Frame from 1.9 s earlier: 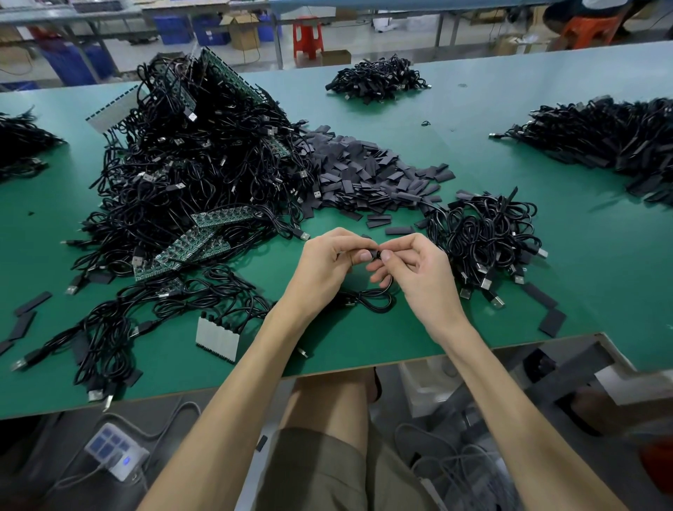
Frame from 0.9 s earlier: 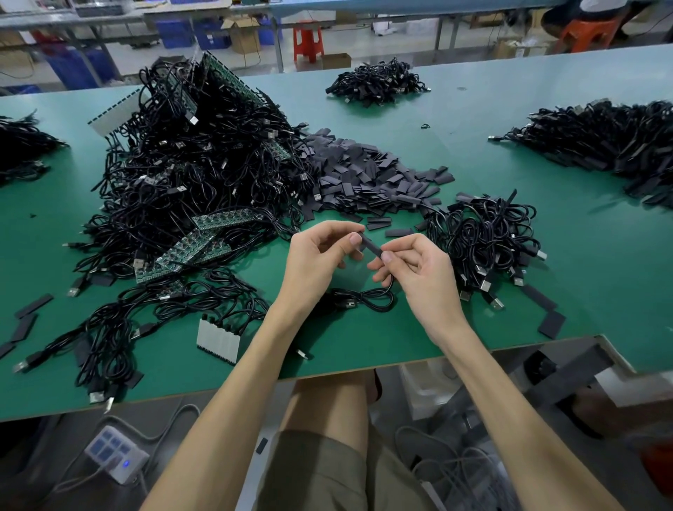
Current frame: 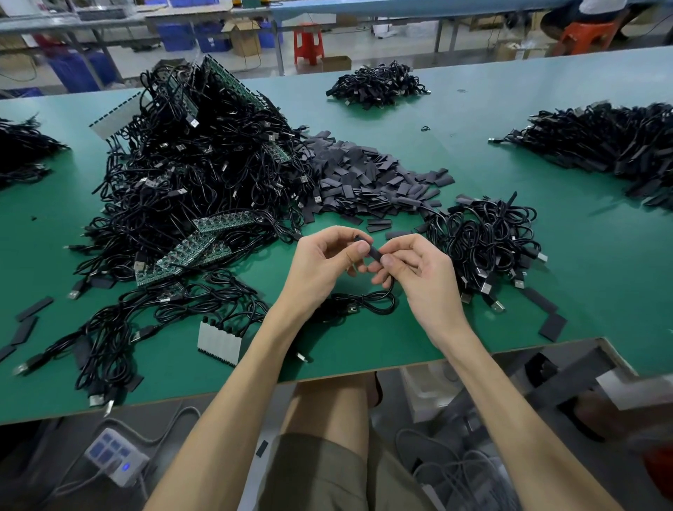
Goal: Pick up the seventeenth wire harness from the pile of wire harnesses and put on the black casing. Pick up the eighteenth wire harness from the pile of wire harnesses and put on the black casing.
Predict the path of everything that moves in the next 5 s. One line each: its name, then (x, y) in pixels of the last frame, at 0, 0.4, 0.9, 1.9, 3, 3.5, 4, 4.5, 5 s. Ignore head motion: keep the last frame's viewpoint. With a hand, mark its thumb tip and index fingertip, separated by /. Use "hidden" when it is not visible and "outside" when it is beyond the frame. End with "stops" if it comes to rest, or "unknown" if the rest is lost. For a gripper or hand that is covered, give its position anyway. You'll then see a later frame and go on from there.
black USB wire harness: (368, 301) (360, 292) (382, 273) (447, 236) hidden hidden hidden hidden hidden
flat black casing: (372, 252) (352, 233) (416, 188) (446, 200) hidden hidden hidden hidden hidden
bunch of harnesses joined by a circuit panel: (221, 307) (221, 307) (221, 307) (221, 307) (254, 289) (259, 295) (255, 294) (261, 298) (250, 310)
black USB wire harness: hidden hidden hidden hidden (342, 250) (383, 234) (404, 243) (403, 243) (388, 247)
left hand: (363, 247)/(365, 244) (337, 225)/(347, 229) (382, 262)/(382, 260) (419, 210)/(422, 210) (345, 229)/(345, 227) (364, 244)/(364, 241) (343, 273)/(333, 268) (353, 273)/(340, 288) (340, 267)/(329, 284)
right hand: (385, 258)/(383, 255) (366, 266)/(366, 274) (402, 237)/(393, 250) (368, 271)/(363, 266) (359, 264)/(355, 269) (344, 298)/(353, 303) (359, 276)/(358, 279) (361, 284)/(371, 290) (366, 274)/(374, 283)

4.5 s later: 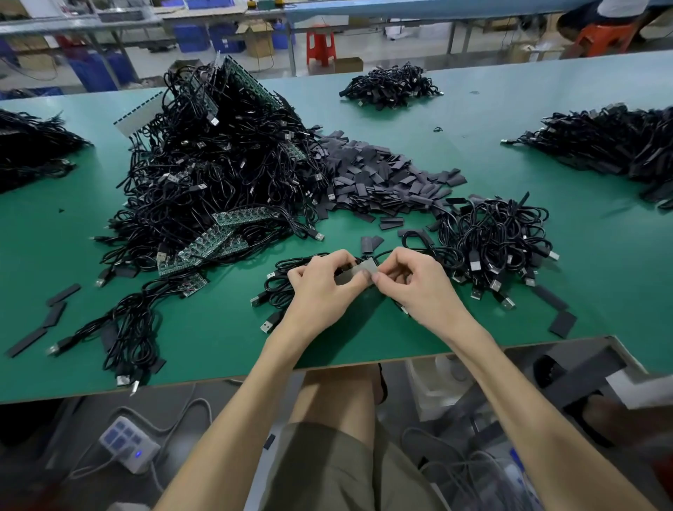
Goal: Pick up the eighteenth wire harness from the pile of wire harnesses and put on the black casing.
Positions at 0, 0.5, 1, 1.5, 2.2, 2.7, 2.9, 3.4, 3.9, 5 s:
bunch of harnesses joined by a circuit panel: (281, 286) (272, 295) (223, 302) (216, 294) stops
black USB wire harness: (414, 239) (400, 242) (365, 244) (391, 244) (394, 266) (396, 267) (406, 269) (408, 271) (393, 263) (396, 272)
flat black casing: hidden hidden hidden hidden (375, 242) (390, 221) (416, 232) (407, 248) (386, 233) (379, 265)
left hand: (365, 267)/(353, 281) (353, 261)/(342, 277) (296, 261)/(288, 271) (343, 259)/(344, 244) (370, 243)/(360, 237) (384, 226)/(385, 231) (413, 238)/(412, 241) (409, 258)/(402, 258) (389, 241)/(382, 245) (393, 271)/(401, 257)
right hand: (373, 278)/(383, 283) (378, 269)/(386, 277) (428, 230)/(425, 235) (473, 231)/(458, 230) (463, 224)/(441, 234) (445, 221)/(420, 228) (441, 223)/(423, 231) (414, 231)/(411, 237) (399, 243)/(396, 245) (408, 239)/(398, 249)

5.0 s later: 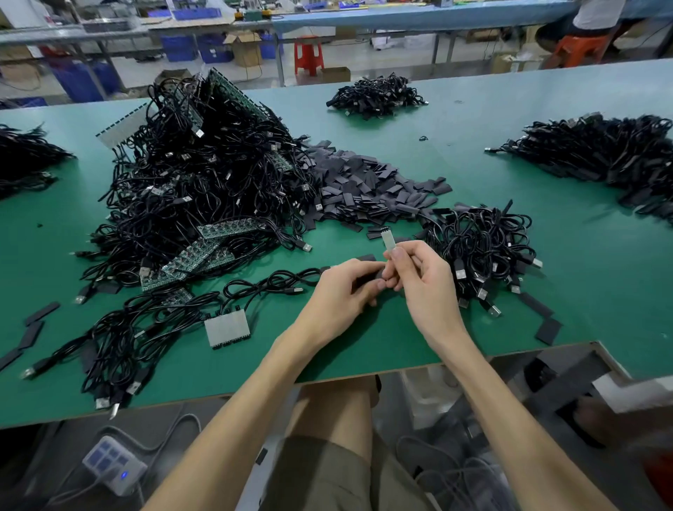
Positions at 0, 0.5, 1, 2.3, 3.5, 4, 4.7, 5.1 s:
black USB wire harness: (385, 282) (383, 281) (384, 283) (369, 285) stops
flat black casing: (368, 276) (365, 272) (369, 271) (358, 254) (371, 265) stops
left hand: (382, 281)/(390, 267) (377, 279)/(377, 263) (381, 277)/(380, 260) (342, 263)/(352, 250) (366, 270)/(373, 262) (363, 274)/(375, 256) (357, 261)/(358, 256) (358, 264)/(359, 260)
right hand: (396, 249)/(386, 260) (377, 258)/(380, 255) (384, 259)/(383, 260) (392, 254)/(384, 254) (382, 262)/(385, 257) stops

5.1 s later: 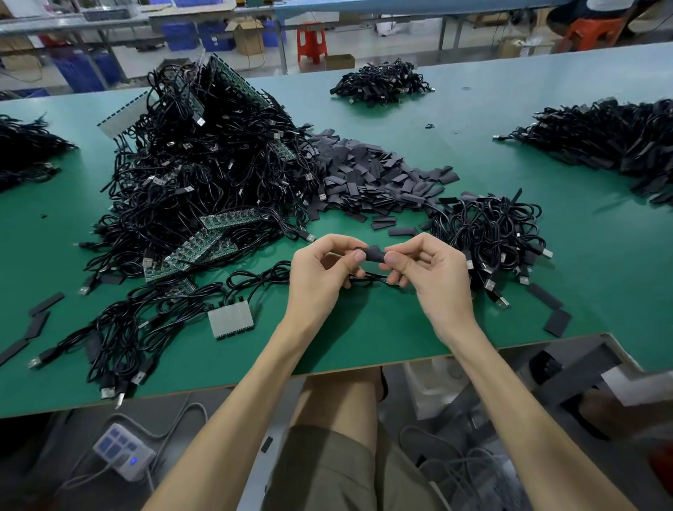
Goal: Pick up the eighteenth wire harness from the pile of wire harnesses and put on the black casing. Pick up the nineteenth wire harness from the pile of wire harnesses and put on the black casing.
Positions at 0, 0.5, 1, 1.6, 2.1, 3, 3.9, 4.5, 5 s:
bunch of harnesses joined by a circuit panel: (200, 307) (200, 307) (200, 307) (200, 307) (200, 307) (200, 307) (217, 305) (312, 302) (329, 288)
black USB wire harness: (374, 278) (371, 277) (372, 278) (393, 280) (381, 257) (441, 226) hidden hidden hidden
flat black casing: (373, 255) (370, 251) (368, 251) (404, 223) (405, 232) (413, 199) hidden hidden hidden
black USB wire harness: (267, 276) (267, 276) (267, 276) (267, 276) (267, 276) (267, 276) (359, 255) (369, 252) (355, 247)
left hand: (361, 254)/(362, 250) (352, 248)/(352, 249) (353, 247)/(353, 251) (391, 273)/(387, 260) (381, 260)/(384, 248) (393, 215)/(399, 203) (362, 271)/(346, 260) (328, 268)/(328, 264) (349, 283)/(340, 275)
right hand: (385, 254)/(388, 252) (386, 253)/(387, 251) (380, 253)/(381, 249) (415, 231)/(415, 233) (420, 236)/(410, 232) (371, 267)/(365, 262) (368, 263)/(375, 244) (410, 240)/(426, 220) (368, 263)/(372, 229)

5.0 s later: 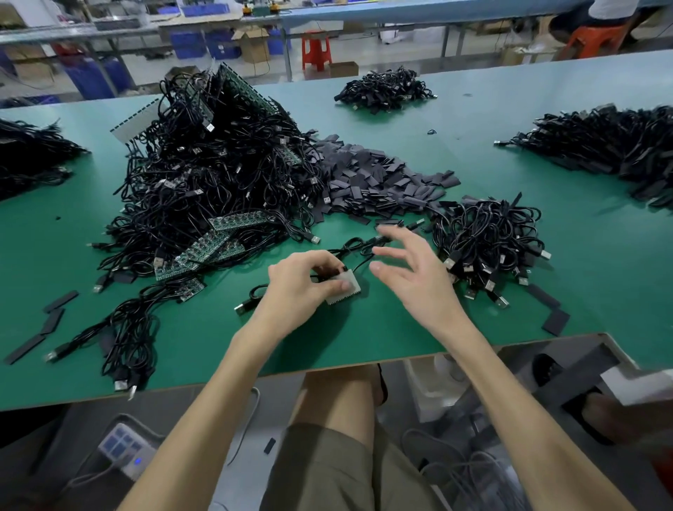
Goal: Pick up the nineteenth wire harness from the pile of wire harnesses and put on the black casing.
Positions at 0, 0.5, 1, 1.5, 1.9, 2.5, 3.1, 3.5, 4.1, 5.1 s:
bunch of harnesses joined by a circuit panel: (334, 287) (273, 294) (278, 299) (276, 303) (270, 304) (229, 302) stops
black USB wire harness: (360, 247) (354, 244) (361, 244) (363, 245) (366, 244) (414, 250) (422, 255) (416, 260) (412, 265) (402, 275)
flat black casing: hidden hidden hidden hidden hidden hidden hidden hidden (392, 246) (383, 264)
left hand: (353, 283)/(344, 275) (356, 275)/(357, 267) (355, 281)/(357, 277) (358, 279)/(357, 278) (347, 273)/(346, 278) (306, 277)/(325, 251) (404, 260)/(411, 260) (403, 257)/(405, 254) (397, 245)/(394, 239) (383, 252)/(393, 258)
right hand: (371, 263)/(375, 231) (361, 285)/(362, 283) (364, 286)/(371, 278) (365, 284)/(373, 278) (370, 271)/(379, 265) (420, 239)/(412, 223) (416, 234)/(414, 237) (437, 227)/(428, 243) (428, 230)/(411, 240) (393, 248)/(396, 254)

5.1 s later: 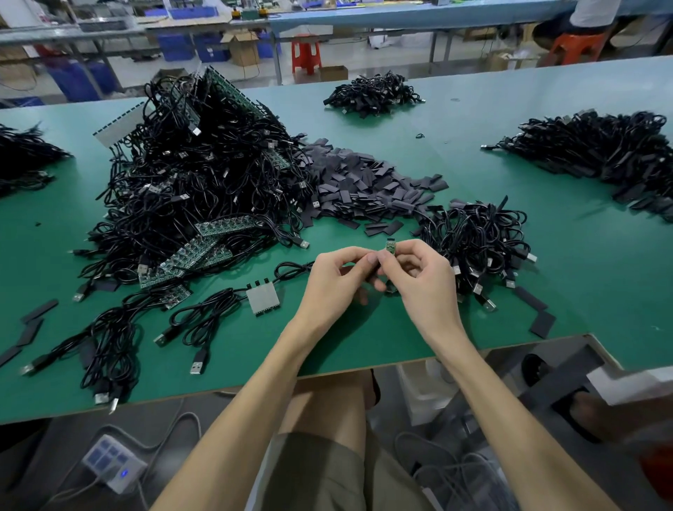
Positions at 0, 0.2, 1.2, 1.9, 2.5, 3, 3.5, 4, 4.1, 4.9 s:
flat black casing: (372, 269) (371, 271) (358, 268) (350, 263) (357, 273) (350, 273) (349, 273) (352, 271) (353, 272) (357, 272)
left hand: (372, 257)/(383, 263) (376, 272)/(384, 260) (363, 279)/(367, 275) (345, 270)/(352, 258) (332, 281)/(359, 258) (337, 280)/(354, 259) (351, 281)/(359, 261) stops
right hand: (382, 252)/(385, 258) (381, 254)/(382, 255) (367, 266)/(367, 260) (374, 262)/(369, 256) (369, 267)/(368, 263) (373, 262)/(371, 259) (363, 272)/(362, 266) (368, 267)/(366, 272) (367, 269)/(366, 276) (370, 263)/(374, 260)

